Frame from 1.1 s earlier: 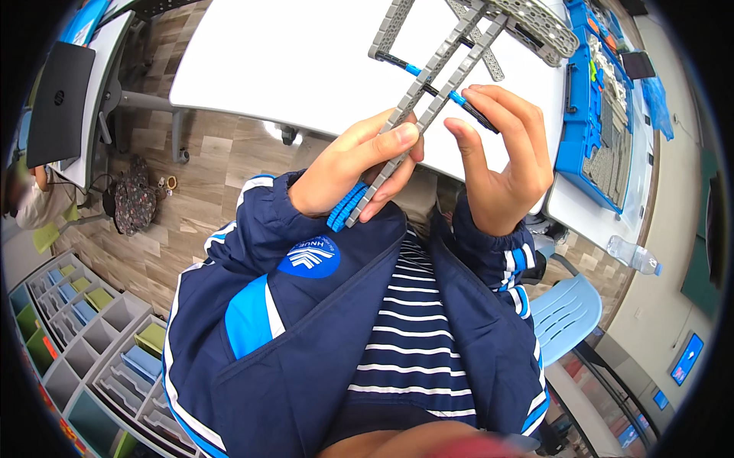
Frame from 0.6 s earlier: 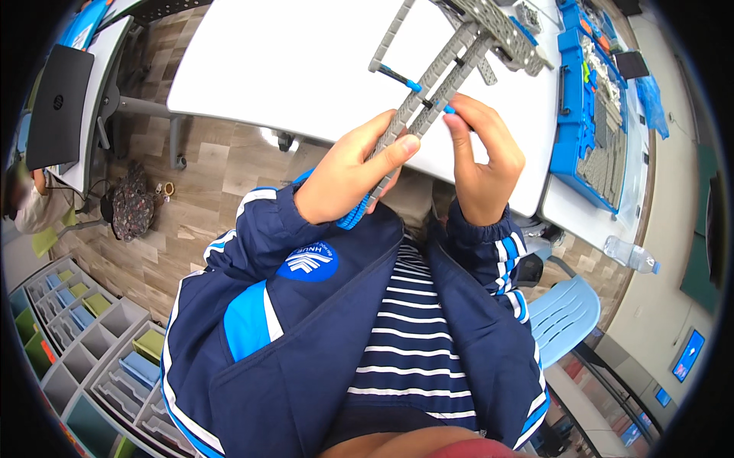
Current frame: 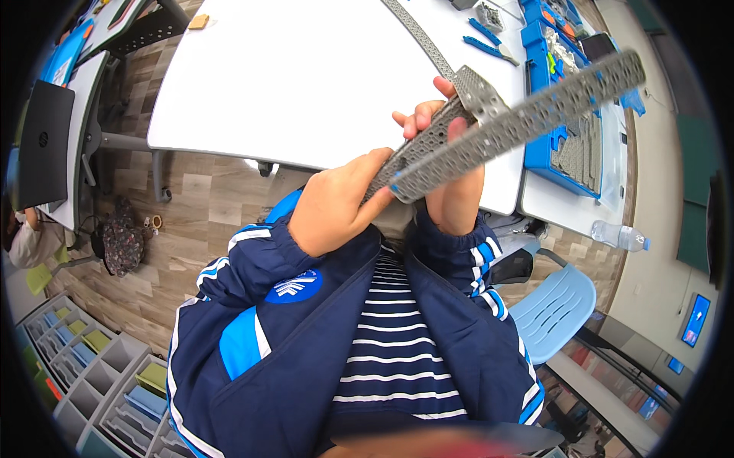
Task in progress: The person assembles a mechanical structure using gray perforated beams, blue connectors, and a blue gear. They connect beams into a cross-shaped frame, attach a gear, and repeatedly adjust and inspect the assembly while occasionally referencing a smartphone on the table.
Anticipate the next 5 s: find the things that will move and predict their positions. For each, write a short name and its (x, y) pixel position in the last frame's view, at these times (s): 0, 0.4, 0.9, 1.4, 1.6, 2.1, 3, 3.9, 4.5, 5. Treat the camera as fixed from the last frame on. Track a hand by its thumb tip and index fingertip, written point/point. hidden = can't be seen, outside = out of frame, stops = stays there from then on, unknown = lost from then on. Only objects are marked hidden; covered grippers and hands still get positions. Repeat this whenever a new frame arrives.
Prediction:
gray perforated beam assembly with blue gear: (459, 132) (449, 140) (439, 146) (427, 143) (425, 128) (386, 123) (346, 137) (359, 145) (341, 140) (350, 156)
blue-handled pin pliers: (490, 44) (490, 44) (490, 44) (490, 44) (490, 44) (490, 44) (482, 42) (424, 38) (370, 31) (408, 59)
left hand: (392, 189)/(389, 156) (418, 192)/(408, 134) (427, 173)/(416, 160) (416, 169)/(406, 153) (412, 160)/(405, 147) (367, 120)/(377, 114) (325, 102)/(320, 96) (368, 122)/(365, 110) (330, 55)/(323, 30) (311, 98)/(330, 57)
right hand: (460, 117)/(437, 83) (418, 128)/(415, 103) (406, 140)/(411, 113) (411, 137)/(415, 108) (407, 136)/(410, 109) (392, 126)/(393, 106) (464, 46)/(490, 33) (505, 50)/(434, 31) (476, 36)/(410, 22) (503, 95)/(495, 36)

